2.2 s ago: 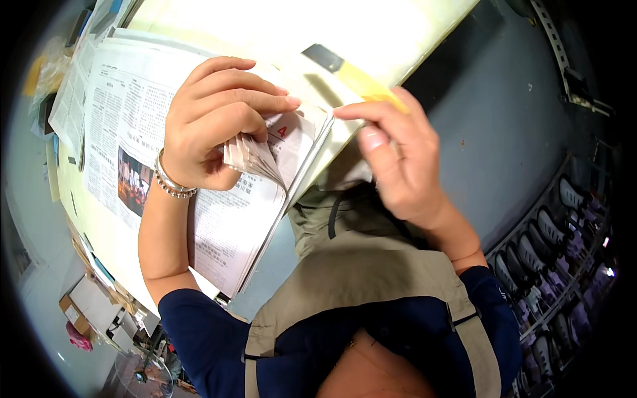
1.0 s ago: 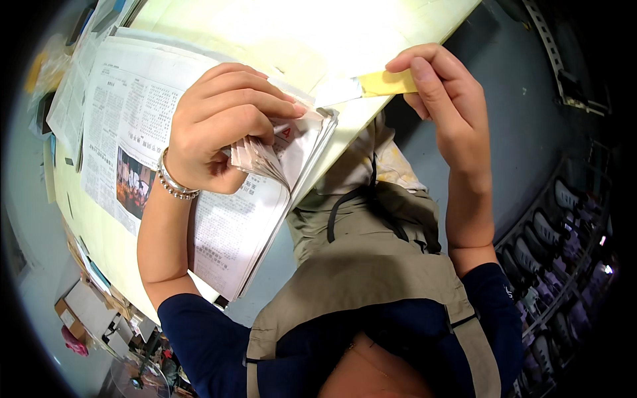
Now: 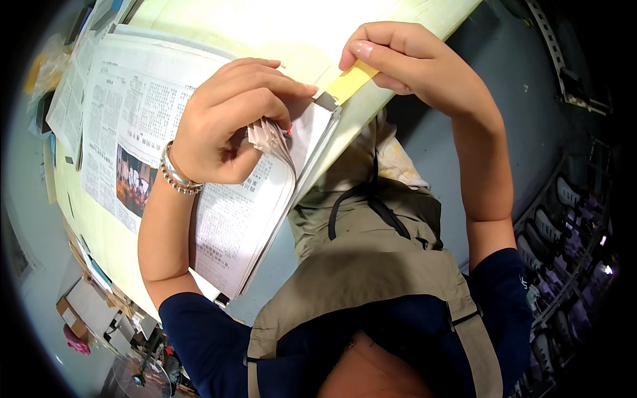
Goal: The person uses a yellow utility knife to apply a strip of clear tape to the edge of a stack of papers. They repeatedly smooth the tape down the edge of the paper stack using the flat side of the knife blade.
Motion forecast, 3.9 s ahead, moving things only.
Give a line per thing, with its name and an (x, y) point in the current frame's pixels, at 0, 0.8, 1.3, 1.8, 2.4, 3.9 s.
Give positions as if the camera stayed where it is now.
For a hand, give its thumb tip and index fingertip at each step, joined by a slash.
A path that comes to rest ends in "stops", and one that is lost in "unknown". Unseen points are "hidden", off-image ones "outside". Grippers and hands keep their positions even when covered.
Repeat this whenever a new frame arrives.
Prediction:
yellow utility knife: (350, 82) (315, 159) (255, 285) (402, 114) (390, 113) (318, 87)
stack of folded newspaper sheets: (244, 201) (237, 212) (213, 223) (229, 211) (242, 204) (235, 209)
left hand: (253, 142)/(269, 125) (269, 132)/(257, 120) (211, 85)/(212, 79) (243, 118)/(262, 106) (244, 138)/(253, 126) (255, 148)/(243, 135)
right hand: (351, 47)/(344, 71) (321, 134)/(315, 149) (253, 286)/(254, 281) (440, 116)/(422, 107) (419, 110)/(403, 105) (299, 131)/(320, 128)

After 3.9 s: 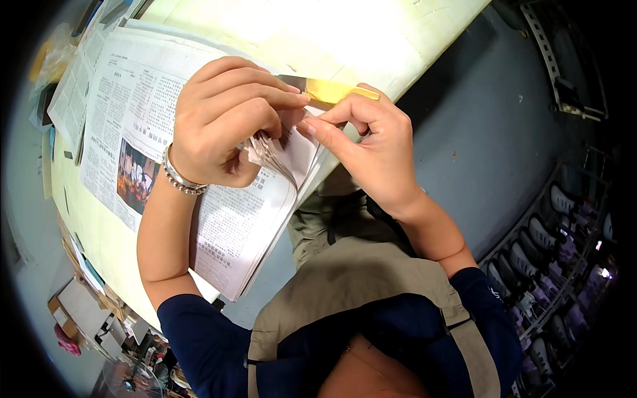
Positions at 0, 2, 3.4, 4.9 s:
yellow utility knife: (326, 91) (275, 246) (398, 114) (348, 69)
stack of folded newspaper sheets: (244, 204) (229, 213) (247, 198) (244, 203)
left hand: (265, 145)/(255, 132) (266, 83)/(252, 83) (260, 135)/(275, 121) (272, 153)/(258, 135)
right hand: (307, 132)/(327, 130) (286, 230)/(279, 234) (425, 117)/(406, 109) (316, 127)/(332, 114)

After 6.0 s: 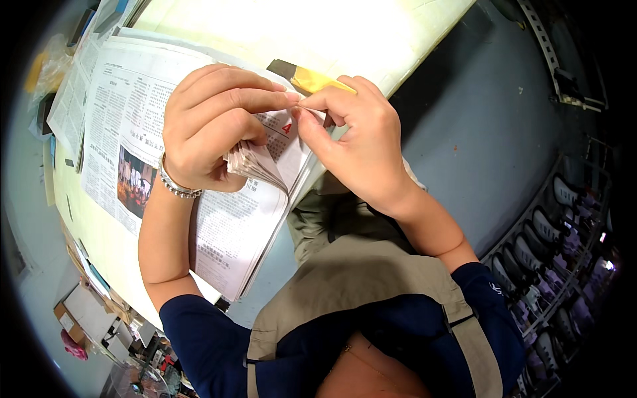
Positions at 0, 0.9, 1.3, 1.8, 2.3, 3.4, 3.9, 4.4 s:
yellow utility knife: (313, 81) (344, 59) (372, 78) (354, 76) (344, 100) (287, 204) (260, 287) (386, 114)
stack of folded newspaper sheets: (239, 206) (240, 204) (243, 202) (243, 201) (243, 202) (227, 213) (218, 214) (234, 206)
left hand: (272, 147)/(244, 135) (258, 144)/(245, 134) (259, 141)/(252, 130) (259, 132)/(259, 127) (255, 141)/(260, 124) (254, 103)/(245, 98) (242, 73)/(247, 73) (246, 116)/(265, 103)
right hand: (302, 119)/(308, 114) (352, 83)/(346, 79) (402, 56)/(381, 63) (351, 44)/(346, 67) (345, 69)/(337, 90) (292, 186)/(288, 196) (269, 285)/(264, 283) (416, 117)/(400, 106)

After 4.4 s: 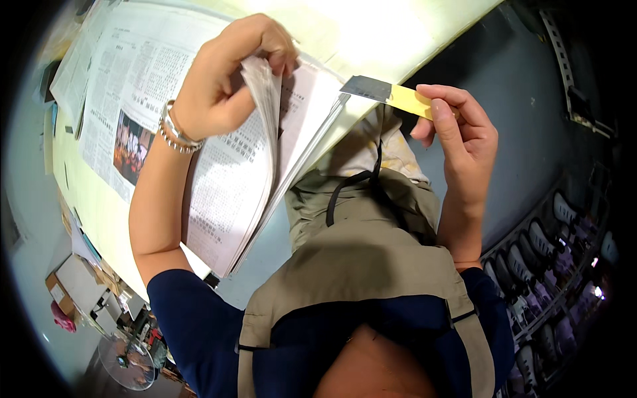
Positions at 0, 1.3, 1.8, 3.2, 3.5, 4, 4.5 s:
yellow utility knife: (402, 98) (343, 66) (343, 65) (403, 82) (401, 82) (396, 71) (383, 68)
left hand: (255, 83)/(277, 71) (275, 133)/(258, 93) (264, 118)/(261, 93) (281, 150)/(248, 97) (279, 159)/(249, 96) (282, 158)/(252, 95) (282, 125)/(259, 94)
right hand: (433, 104)/(417, 92) (333, 111)/(341, 102) (331, 109)/(342, 103) (451, 64)/(424, 70) (448, 59)/(424, 68) (432, 37)/(412, 55) (405, 35)/(390, 52)

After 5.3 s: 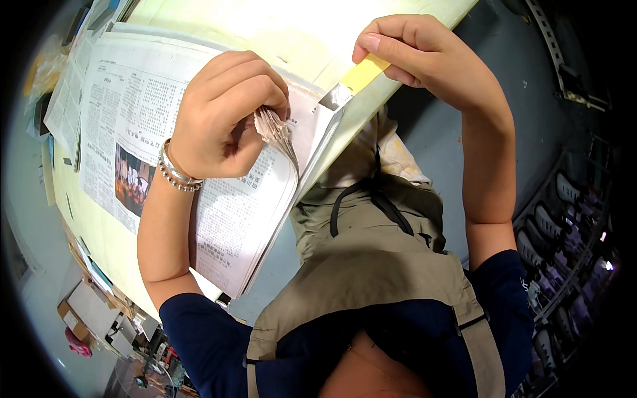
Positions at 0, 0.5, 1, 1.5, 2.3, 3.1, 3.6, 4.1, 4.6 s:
yellow utility knife: (360, 76) (367, 81) (345, 87) (334, 132) (267, 282) (391, 108) (400, 101) (391, 102) (331, 76)
stack of folded newspaper sheets: (244, 199) (243, 199) (243, 199) (227, 209) (219, 209) (237, 203) stops
left hand: (250, 137)/(259, 114) (247, 135)/(262, 114) (249, 129)/(261, 112) (251, 112)/(231, 103) (227, 85)/(231, 78) (251, 129)/(240, 117) (244, 129)/(259, 114) (260, 151)/(243, 124) (242, 140)/(237, 130)
right hand: (359, 40)/(354, 61) (378, 50)/(367, 70) (346, 55)/(340, 76) (334, 102)/(329, 120) (274, 276)/(273, 273) (419, 105)/(405, 99) (426, 97)/(413, 91) (422, 99)/(409, 91) (323, 117)/(325, 108)

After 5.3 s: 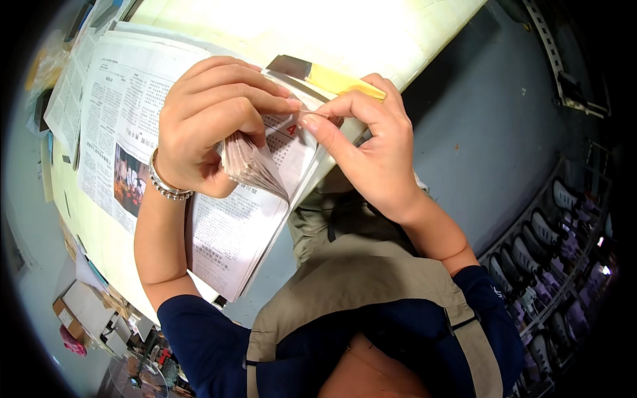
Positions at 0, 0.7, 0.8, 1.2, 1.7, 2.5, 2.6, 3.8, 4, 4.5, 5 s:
yellow utility knife: (328, 80) (326, 84) (323, 83) (338, 73) (393, 78) (359, 95) (357, 98) (352, 121) (343, 128) (314, 171) (301, 192)
stack of folded newspaper sheets: (237, 209) (239, 208) (238, 208) (238, 208) (243, 204) (242, 205) (242, 205) (240, 207) (240, 207) (238, 214) (226, 220)
left hand: (249, 150)/(243, 137) (257, 163)/(240, 138) (263, 177)/(237, 138) (255, 155)/(240, 136) (258, 152)/(243, 136) (251, 141)/(254, 128) (250, 141)/(253, 128) (252, 121)/(262, 119) (255, 120)/(264, 119) (257, 139)/(256, 116) (235, 121)/(239, 107)
right hand: (308, 132)/(324, 122) (309, 127)/(320, 124) (307, 127)/(319, 125) (330, 107)/(333, 104) (434, 69)/(406, 63) (369, 70)/(353, 85) (366, 73)/(352, 88) (365, 99)/(346, 109) (354, 104)/(337, 114) (319, 153)/(308, 160) (309, 179)/(303, 180)

